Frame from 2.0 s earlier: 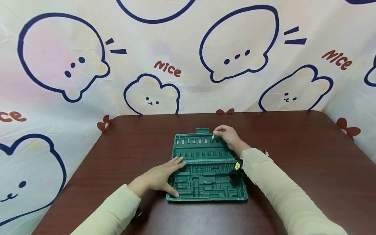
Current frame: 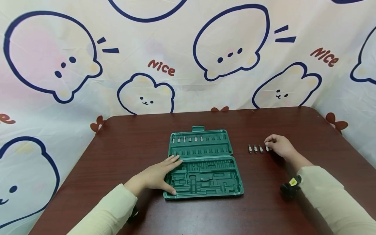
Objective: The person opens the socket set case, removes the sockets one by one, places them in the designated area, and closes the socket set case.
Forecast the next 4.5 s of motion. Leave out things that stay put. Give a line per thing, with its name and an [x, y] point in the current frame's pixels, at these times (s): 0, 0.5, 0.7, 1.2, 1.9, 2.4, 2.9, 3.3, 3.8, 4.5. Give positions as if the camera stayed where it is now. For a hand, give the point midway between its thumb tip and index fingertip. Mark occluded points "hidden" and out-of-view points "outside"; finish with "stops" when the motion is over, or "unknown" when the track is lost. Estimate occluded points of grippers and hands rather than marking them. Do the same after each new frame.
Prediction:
right hand: [261, 143] [260, 145] [260, 144] [262, 143] [244, 136] [223, 135] [208, 132] [199, 132] [198, 135] [197, 134]

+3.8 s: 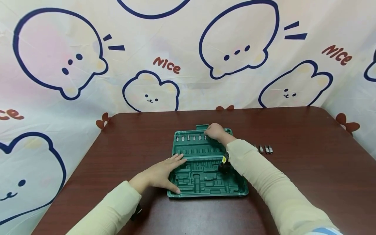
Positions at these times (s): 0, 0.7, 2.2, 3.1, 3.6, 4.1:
small silver bit socket: [206, 137] [206, 137] [240, 135] [279, 145] [276, 149] [275, 148]
right hand: [203, 134] [201, 133] [237, 129] [275, 137] [270, 142] [268, 144]

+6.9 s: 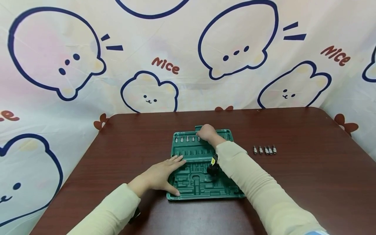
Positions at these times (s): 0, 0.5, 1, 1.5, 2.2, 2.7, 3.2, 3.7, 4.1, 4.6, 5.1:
small silver bit socket: [199, 138] [199, 138] [201, 133] [210, 131] [254, 138] [278, 145] [281, 149] stops
right hand: [196, 135] [194, 132] [199, 127] [208, 124] [252, 131] [275, 138] [275, 143] [273, 143] [274, 143] [273, 140] [249, 135]

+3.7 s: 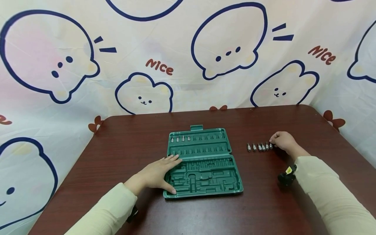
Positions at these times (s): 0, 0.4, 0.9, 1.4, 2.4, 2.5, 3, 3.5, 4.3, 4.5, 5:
small silver bit socket: [189, 138] [189, 138] [189, 138] [189, 138] [189, 138] [189, 138] [188, 138] [188, 138] [194, 133] [197, 132] [214, 132]
right hand: [266, 140] [267, 140] [266, 137] [243, 133] [191, 133] [189, 133] [185, 137] [184, 134] [190, 128] [194, 126] [212, 127]

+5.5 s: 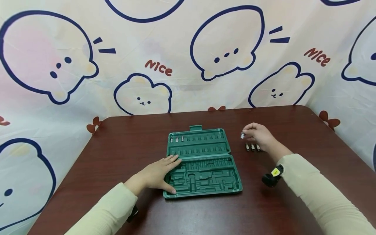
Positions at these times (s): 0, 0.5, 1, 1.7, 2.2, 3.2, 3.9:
small silver bit socket: [242, 136] [270, 141] [274, 145] stops
right hand: [239, 130] [267, 135] [269, 139] [268, 141] [268, 139] [220, 130] [186, 132]

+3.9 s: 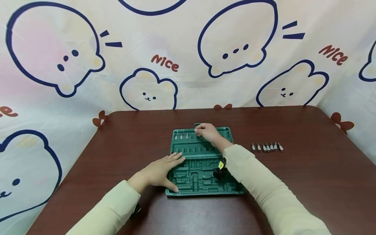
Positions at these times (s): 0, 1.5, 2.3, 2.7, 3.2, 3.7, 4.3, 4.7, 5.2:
small silver bit socket: [187, 136] [186, 137] [190, 132] [197, 132] [223, 135] [264, 138] [288, 144] [285, 147] [284, 147]
right hand: [190, 130] [182, 132] [186, 127] [194, 127] [219, 129] [260, 133] [283, 138] [279, 141] [278, 142]

